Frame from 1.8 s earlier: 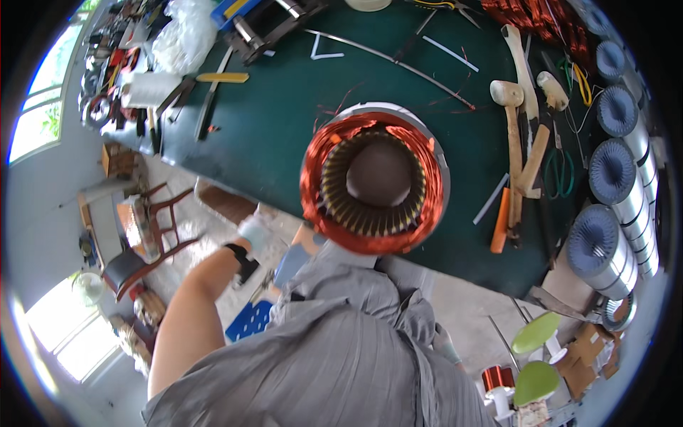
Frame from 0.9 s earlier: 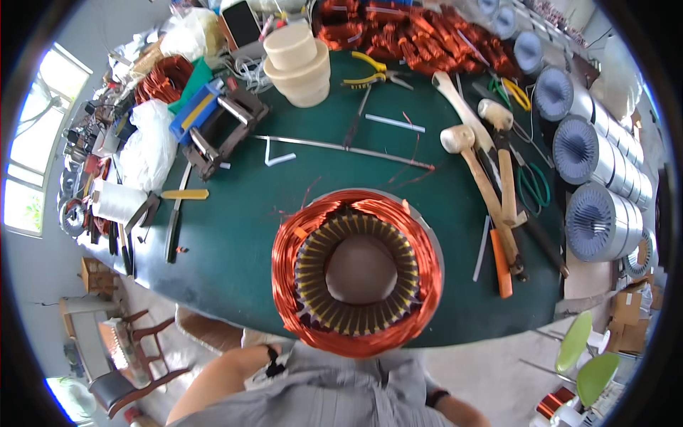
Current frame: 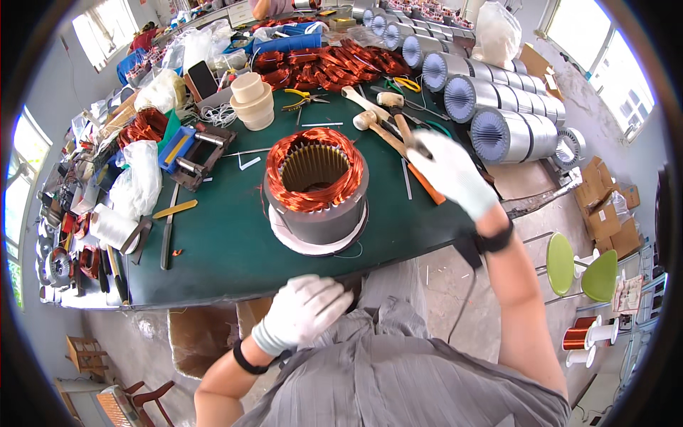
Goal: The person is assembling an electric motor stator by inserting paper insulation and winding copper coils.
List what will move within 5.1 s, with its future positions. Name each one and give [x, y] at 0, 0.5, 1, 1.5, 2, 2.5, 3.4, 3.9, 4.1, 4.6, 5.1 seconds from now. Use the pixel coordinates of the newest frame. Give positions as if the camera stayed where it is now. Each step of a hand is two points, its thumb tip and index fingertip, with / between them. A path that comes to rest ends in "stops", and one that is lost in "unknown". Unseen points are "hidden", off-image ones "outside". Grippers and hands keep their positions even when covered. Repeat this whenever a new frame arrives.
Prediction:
mallet with black-taped wooden handle: [398, 117] [409, 113] [412, 88] [298, 87] [284, 75] [389, 125] [398, 160] stops
metal scraper with black handle: [298, 117] [298, 117] [298, 117] [298, 117] [298, 117] [298, 117] [298, 117] [298, 117] [298, 117] [333, 131] [389, 156]
left hand: [332, 309]/[348, 296] [302, 342]/[300, 327] outside [284, 261]/[290, 235] [347, 220]/[357, 190] [289, 147]/[292, 127] [313, 158]/[318, 127] [327, 150]/[319, 150] [326, 149]/[318, 147] [227, 141]/[224, 145] [265, 195]/[276, 178]
right hand: [410, 153]/[411, 140] [420, 132]/[419, 116] [425, 118]/[409, 111] [339, 92]/[309, 70] [326, 82]/[299, 69] [403, 149]/[397, 124] [413, 181]/[406, 150] [367, 162]/[357, 134] [333, 112]/[324, 105] [324, 122]/[318, 114] [438, 179]/[423, 172]

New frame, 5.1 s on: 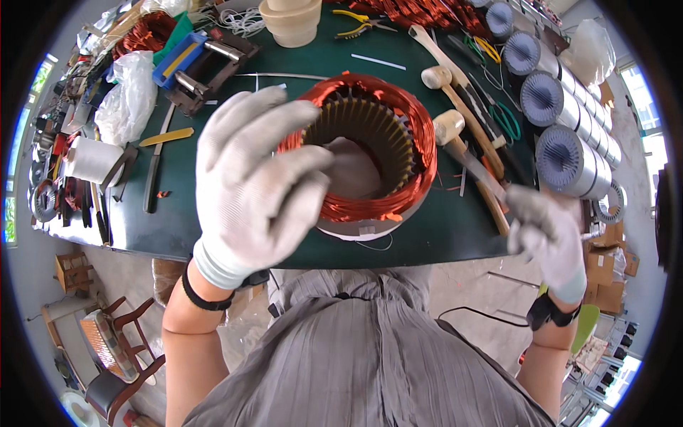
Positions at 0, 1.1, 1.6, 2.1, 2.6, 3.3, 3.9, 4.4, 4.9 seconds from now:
motor stator with copper windings: [357, 153] [358, 152] [369, 155] [369, 156] [370, 156] [377, 153] [377, 157] [371, 157] [373, 163]
metal scraper with black handle: [491, 181] [461, 247] [458, 236] [459, 214] [475, 232] [458, 228] [401, 322] [458, 269] [471, 249]
orange tape scraps: hidden hidden [370, 208] [410, 200] [423, 208] stops
left hand: [289, 172]/[313, 151] [347, 248]/[353, 175] [341, 233]/[343, 169] [338, 231]/[343, 172] [342, 236]/[357, 184] [371, 230]/[380, 184] [355, 231]/[366, 181] [348, 218]/[335, 219] [376, 230]/[403, 219]
right hand: [521, 224]/[502, 195] [471, 253]/[462, 239] [475, 242]/[465, 217] [472, 212]/[460, 191] [470, 236]/[468, 221] [474, 230]/[482, 211] [432, 295]/[424, 281] [450, 271]/[455, 254] [470, 244]/[471, 235]

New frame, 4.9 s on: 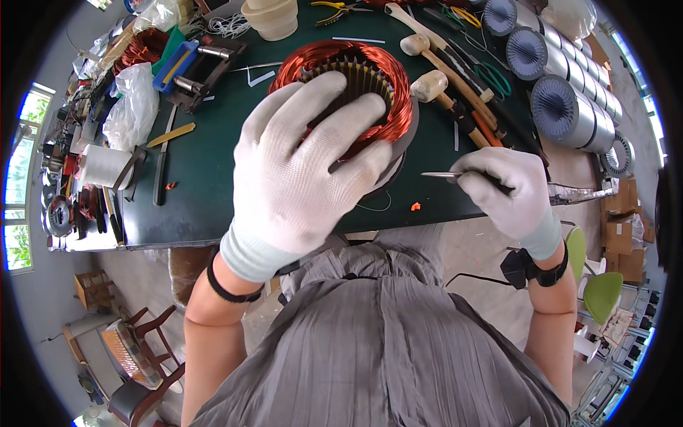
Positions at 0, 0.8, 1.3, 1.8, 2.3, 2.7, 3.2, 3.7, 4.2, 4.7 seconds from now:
metal scraper with black handle: [457, 175] [431, 159] [437, 166] [431, 160] [412, 163] [432, 160] [405, 147] [426, 180] [423, 225] [477, 199]
orange tape scraps: [403, 147] [403, 147] [403, 147] [403, 147] [384, 163] [405, 151] [386, 148] [410, 194] stops
left hand: [359, 173]/[377, 150] [350, 110]/[338, 107] [304, 182]/[311, 115] [338, 175]/[339, 124] [355, 186]/[351, 136] [360, 179]/[359, 128] [366, 173]/[359, 121] [368, 146]/[363, 123] [356, 164]/[353, 138] [398, 248]/[409, 235]
right hand: [462, 181]/[462, 173] [433, 167]/[431, 160] [445, 177]/[440, 166] [439, 170]/[425, 151] [414, 173]/[417, 158] [438, 172]/[442, 158] [406, 161]/[415, 157] [431, 190]/[433, 183] [426, 229]/[427, 228] [474, 200]/[468, 210]

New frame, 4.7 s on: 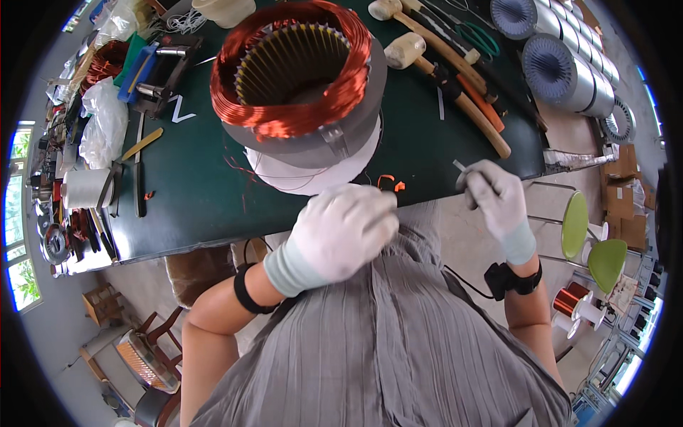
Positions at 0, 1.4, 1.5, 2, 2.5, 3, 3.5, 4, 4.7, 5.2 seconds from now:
metal scraper with black handle: [467, 173] [396, 112] [406, 104] [350, 50] [395, 97] [408, 117] [453, 130] [456, 103] [402, 67] [442, 152]
orange tape scraps: [386, 180] [177, 207] [206, 194] [232, 171] [266, 145] [272, 138] [275, 148] [278, 150] [182, 223] [152, 254]
left hand: [382, 236]/[391, 222] [199, 215]/[188, 208] [233, 210]/[220, 201] [265, 155]/[247, 131] [282, 157]/[250, 136] [288, 158]/[249, 127] [291, 165]/[255, 137] [290, 164]/[257, 142] [297, 170]/[283, 159] [157, 251]/[149, 250]
right hand: [465, 175]/[458, 186] [359, 135]/[284, 101] [361, 135]/[295, 102] [358, 69]/[322, 40] [328, 136]/[274, 123] [322, 140]/[286, 113] [308, 158]/[304, 123] [312, 163]/[288, 132] [406, 87]/[374, 57] [440, 121]/[419, 115]

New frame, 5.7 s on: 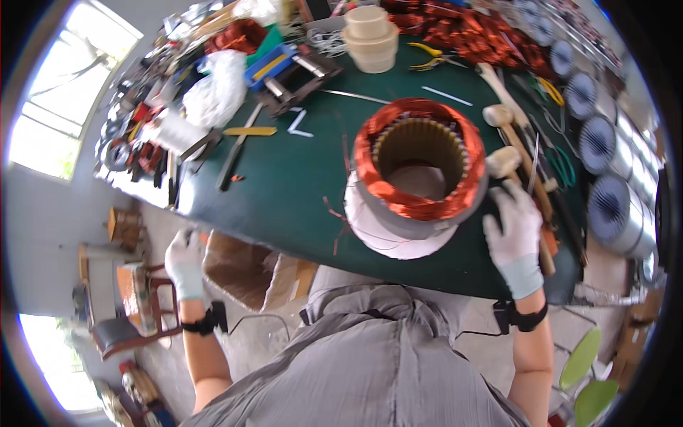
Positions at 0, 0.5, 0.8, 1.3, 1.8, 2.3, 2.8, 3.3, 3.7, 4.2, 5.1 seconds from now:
translucent white plastic bag: [216, 90] [216, 90] [216, 90] [216, 90] [216, 90] [216, 90] [216, 90] [216, 90] [205, 87] [207, 88] [242, 93]
left hand: [194, 233]/[193, 232] [238, 188]/[234, 182] [223, 210]/[218, 206] [201, 246]/[199, 248] [189, 242]/[186, 243] [265, 198]/[260, 197] [300, 250]/[315, 236] [306, 111]/[298, 89] [237, 86]/[226, 69] [230, 101]/[220, 99] [230, 48]/[232, 42]

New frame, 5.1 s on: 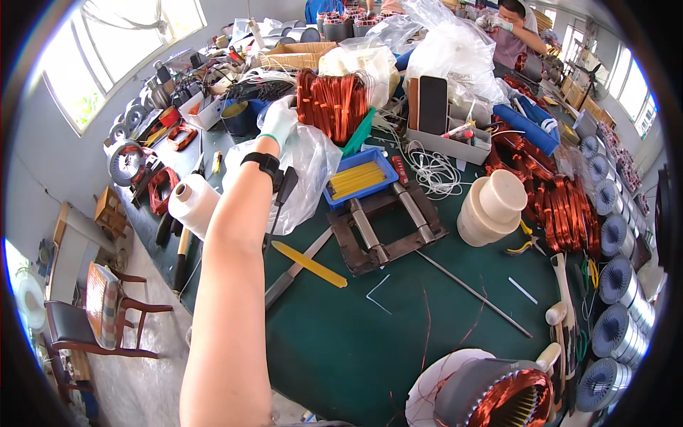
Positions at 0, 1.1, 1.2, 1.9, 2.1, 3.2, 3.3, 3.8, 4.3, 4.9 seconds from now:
translucent white plastic bag: [290, 173] [273, 176] [276, 181] [249, 180] [259, 180] [259, 180] [262, 177] [273, 179] [290, 192] [290, 192]
left hand: [297, 110]/[301, 102] [275, 129]/[276, 118] [276, 140]/[281, 126] [241, 96]/[247, 100] [274, 97]/[279, 100] [262, 97]/[269, 97] [264, 98]/[270, 98] [267, 102]/[274, 101] [239, 96]/[232, 93] [369, 298]/[363, 258]
right hand: [481, 420]/[515, 403] [469, 387]/[488, 369] [467, 384]/[484, 365] [475, 380]/[487, 366] [484, 421]/[498, 410] outside outside/[486, 426] outside/[488, 423] [506, 421]/[508, 408] [493, 423]/[498, 415]

